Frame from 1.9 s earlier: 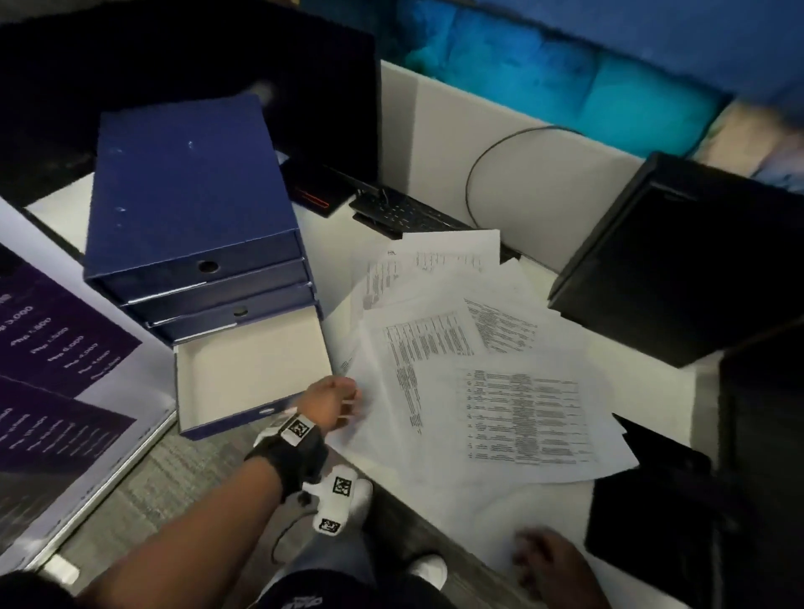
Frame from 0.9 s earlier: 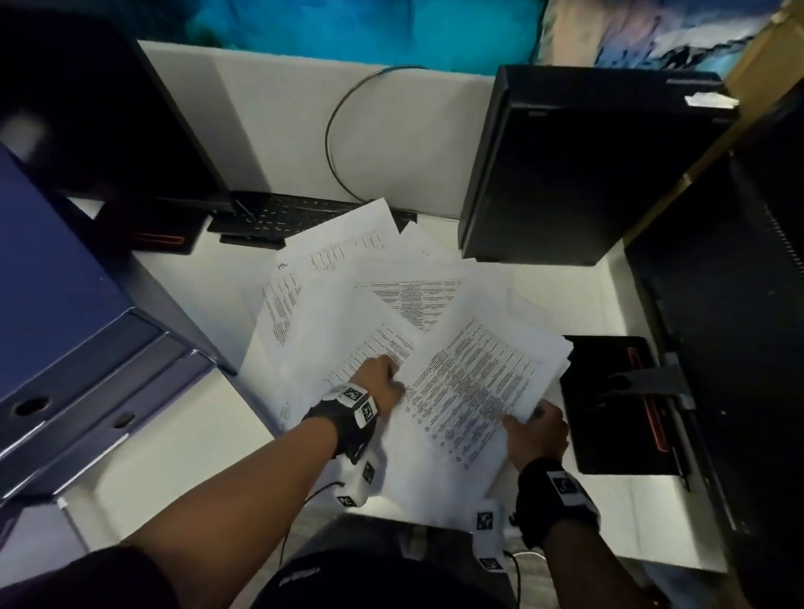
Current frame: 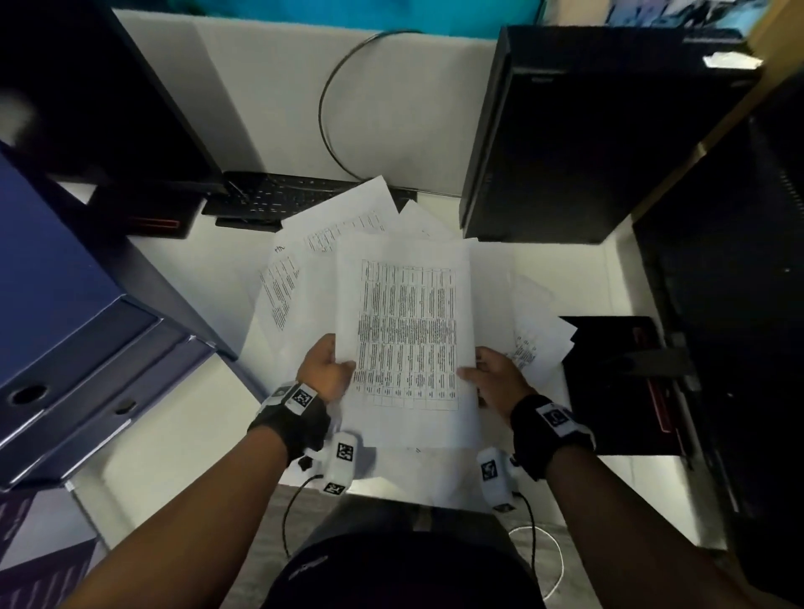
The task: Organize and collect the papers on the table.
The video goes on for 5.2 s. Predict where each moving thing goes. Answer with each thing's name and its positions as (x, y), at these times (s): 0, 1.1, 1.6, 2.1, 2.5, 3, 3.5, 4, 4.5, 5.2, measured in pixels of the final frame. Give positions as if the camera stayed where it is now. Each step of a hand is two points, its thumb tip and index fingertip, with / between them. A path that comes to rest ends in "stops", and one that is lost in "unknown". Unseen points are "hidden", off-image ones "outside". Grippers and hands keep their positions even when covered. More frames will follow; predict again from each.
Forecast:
stack of printed papers: (407, 339) (446, 361) (447, 362) (448, 366) (449, 365) (472, 375) (495, 386) (447, 364) (455, 365) (453, 361)
printed table sheets: hidden (351, 341) (352, 302) (359, 318) (314, 206) (411, 332) (418, 370) hidden hidden hidden
printed table sheets: (412, 288) (412, 288) (412, 288) (412, 288) (412, 288) (412, 288) (412, 288) (412, 288) (412, 288) (374, 300)
left hand: (358, 366)/(360, 348) (320, 337)/(287, 321) (296, 316)/(296, 310) (352, 354)/(333, 356) (273, 262)/(262, 253) (365, 366)/(362, 341) (363, 374)/(364, 348) (400, 370)/(387, 375) (351, 342)/(342, 344) (343, 308)/(335, 302)
right hand: (453, 368)/(452, 360) (484, 393)/(483, 379) (483, 394)/(483, 381) (480, 396)/(483, 380) (488, 401)/(483, 387) (473, 378)/(476, 384) (492, 404)/(489, 386) (484, 398)/(493, 386) (494, 409)/(504, 391) (492, 408)/(502, 390)

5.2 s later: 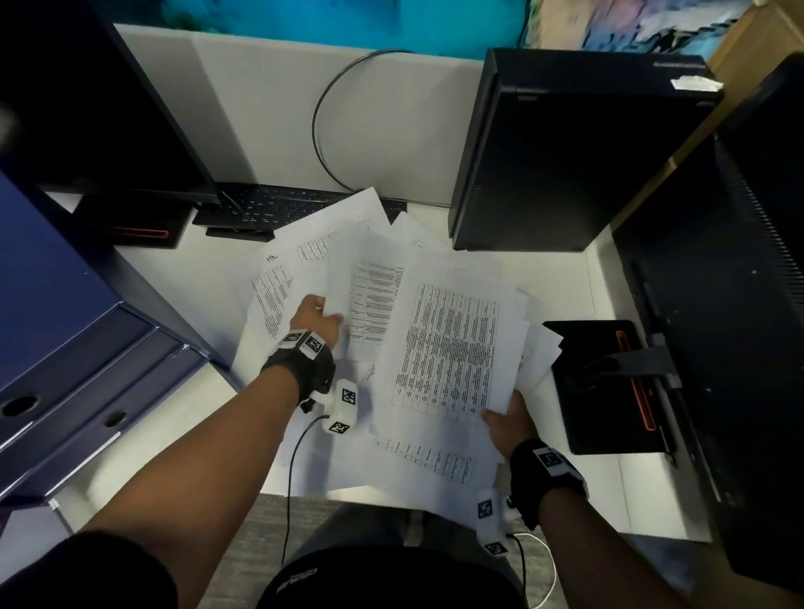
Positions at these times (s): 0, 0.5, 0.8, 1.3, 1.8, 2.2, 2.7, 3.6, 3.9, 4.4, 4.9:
stack of printed papers: (446, 367) (438, 365) (430, 426) (424, 396) (432, 383) (433, 373) (451, 370) (446, 371) (446, 372) (433, 376) (436, 406)
printed table sheets: (373, 305) (340, 203) (391, 253) hidden hidden hidden hidden hidden hidden hidden hidden
blank white sheets: hidden hidden hidden (326, 311) (326, 311) (326, 311) (326, 311) (321, 314) (323, 314) (319, 218) (365, 246)
left hand: (338, 316)/(330, 310) (262, 145)/(276, 130) (314, 159)/(325, 130) (362, 338)/(347, 332) (381, 389)/(357, 374) (375, 370)/(363, 356) (309, 362)/(283, 358) (298, 339)/(285, 340) (298, 326)/(270, 321) (259, 227)/(248, 206) (302, 195)/(296, 174)
right hand: (485, 411)/(494, 393) (481, 403)/(485, 387) (487, 402)/(482, 386) (468, 412)/(473, 393) (473, 401)/(478, 389) (473, 408)/(480, 381) (494, 408)/(501, 390) (492, 408)/(497, 389) (491, 407)/(496, 389) (484, 407)/(482, 385) (478, 397)/(479, 388)

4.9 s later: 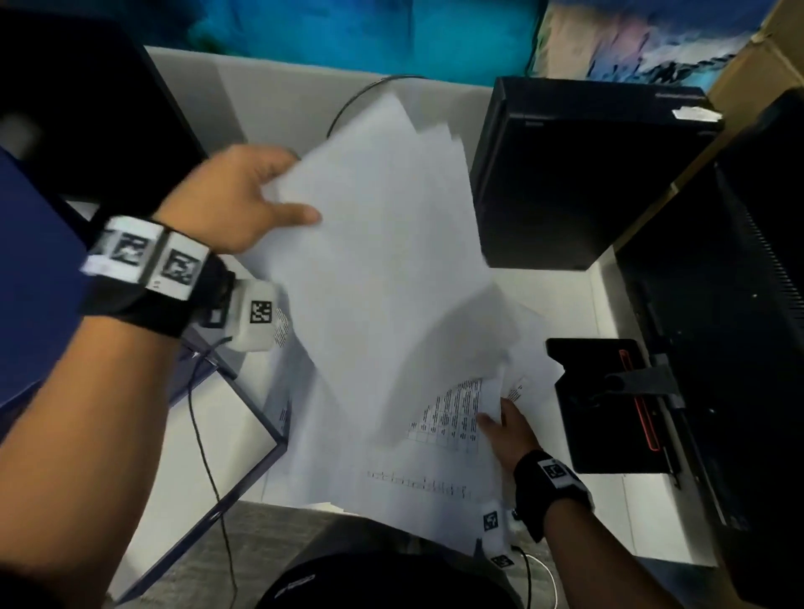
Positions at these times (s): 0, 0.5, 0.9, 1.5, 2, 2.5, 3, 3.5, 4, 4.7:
stack of printed papers: (440, 421) (441, 404) (434, 405) (446, 409) (445, 409) (441, 406) (436, 401) (467, 403) (477, 410) (463, 406)
blank white sheets: (383, 264) (397, 408) hidden hidden hidden hidden hidden hidden hidden hidden
printed paper sheet: hidden hidden (349, 325) (349, 325) (361, 332) (321, 189) (420, 379) hidden hidden hidden
printed paper sheet: hidden hidden hidden hidden hidden hidden hidden (349, 346) (381, 364) (368, 362)
left hand: (319, 212)/(313, 192) (364, 325)/(391, 307) (346, 329)/(336, 311) (342, 367)/(327, 354) (352, 348)/(350, 350) (238, 224)/(231, 215) (364, 412)/(346, 384) (372, 388)/(362, 384) (367, 386)/(363, 383) (352, 370)/(341, 366)
right hand: (481, 412)/(482, 403) (466, 410)/(470, 408) (483, 427)/(488, 399) (484, 428)/(495, 405) (482, 430)/(493, 408) (481, 427)/(489, 408) (489, 411)/(485, 402) (499, 424)/(503, 401) (500, 433)/(512, 413) (486, 426)/(504, 413)

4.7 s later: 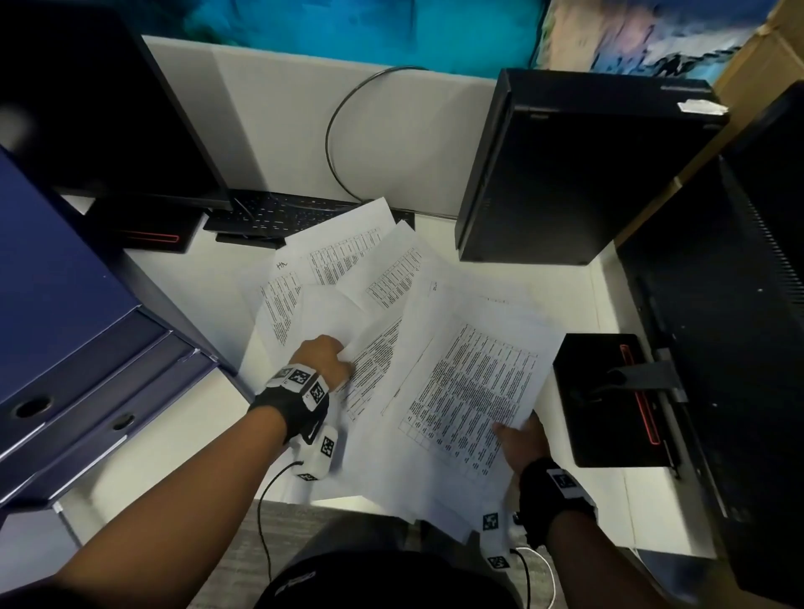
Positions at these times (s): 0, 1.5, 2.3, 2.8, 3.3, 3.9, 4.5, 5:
stack of printed papers: (465, 402) (445, 395) (467, 289) (496, 298) (486, 387) (486, 390) (466, 390) (467, 403)
printed paper sheet: (371, 358) (443, 386) hidden hidden hidden hidden hidden hidden
printed table sheets: hidden hidden (403, 415) (403, 415) (403, 415) (387, 371) (373, 278) (416, 299)
left hand: (354, 366)/(343, 362) (396, 379)/(382, 368) (398, 324)/(394, 302) (418, 340)/(404, 317) (357, 381)/(344, 358) (368, 385)/(365, 374) (304, 276)/(311, 266) (370, 335)/(355, 313)
right hand: (488, 421)/(506, 408) (479, 416)/(489, 402) (492, 363)/(503, 336) (503, 370)/(501, 377) (510, 435)/(518, 427) (506, 437)/(505, 423) (500, 431)/(499, 419) (494, 421)/(501, 413)

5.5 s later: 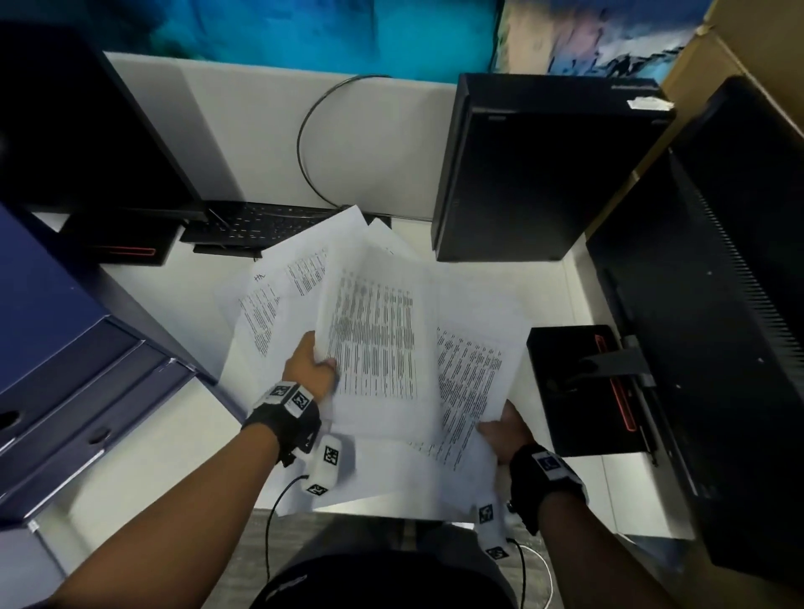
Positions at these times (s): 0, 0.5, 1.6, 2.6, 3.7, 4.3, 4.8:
stack of printed papers: (455, 396) (438, 391) (443, 388) (442, 389) (442, 390) (461, 404) (439, 403)
printed table sheets: (377, 342) (432, 383) hidden hidden hidden hidden hidden
blank white sheet: hidden (322, 358) (327, 381) (334, 376) (433, 382) hidden hidden
left hand: (328, 359)/(330, 339) (394, 390)/(379, 362) (283, 350)/(273, 344) (306, 362)/(288, 324) (401, 332)/(368, 306) (341, 326)/(309, 320) (338, 337)/(309, 327)
right hand: (479, 427)/(475, 405) (486, 392)/(472, 404) (476, 422)/(479, 410) (475, 421)/(480, 410) (507, 388)/(475, 404) (494, 435)/(500, 419) (486, 430)/(487, 413)

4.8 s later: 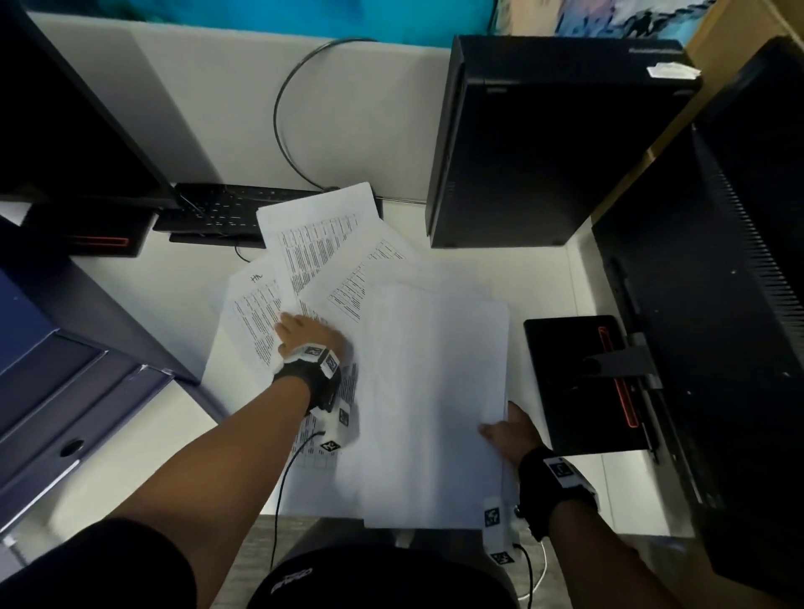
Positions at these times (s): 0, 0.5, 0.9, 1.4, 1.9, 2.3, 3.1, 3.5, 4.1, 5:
stack of printed papers: (433, 399) (434, 399) (433, 401) (427, 388) (456, 429) (412, 400) (429, 390) (439, 388) (419, 393) (434, 401)
printed text sheets: (362, 276) (361, 273) (348, 252) (318, 188) (392, 383) (385, 400) hidden hidden hidden hidden
printed sheet with handwritten note: (318, 241) (318, 241) (318, 241) (318, 241) (318, 241) (318, 241) (318, 241) (327, 287) (340, 217) (423, 418)
left hand: (326, 333)/(295, 322) (345, 315)/(314, 312) (321, 289)/(316, 282) (226, 158)/(229, 166) (345, 295)/(331, 316) (334, 354)/(330, 359) (341, 339)/(313, 339) (311, 339)/(301, 337) (304, 281)/(286, 266) (306, 373)/(281, 363)
right hand: (481, 428)/(483, 410) (479, 428)/(481, 411) (482, 428)/(486, 412) (471, 413)/(475, 401) (469, 412)/(484, 399) (478, 399)/(483, 399) (467, 422)/(477, 408) (474, 425)/(486, 411) (457, 392)/(468, 394) (471, 419)/(486, 398)

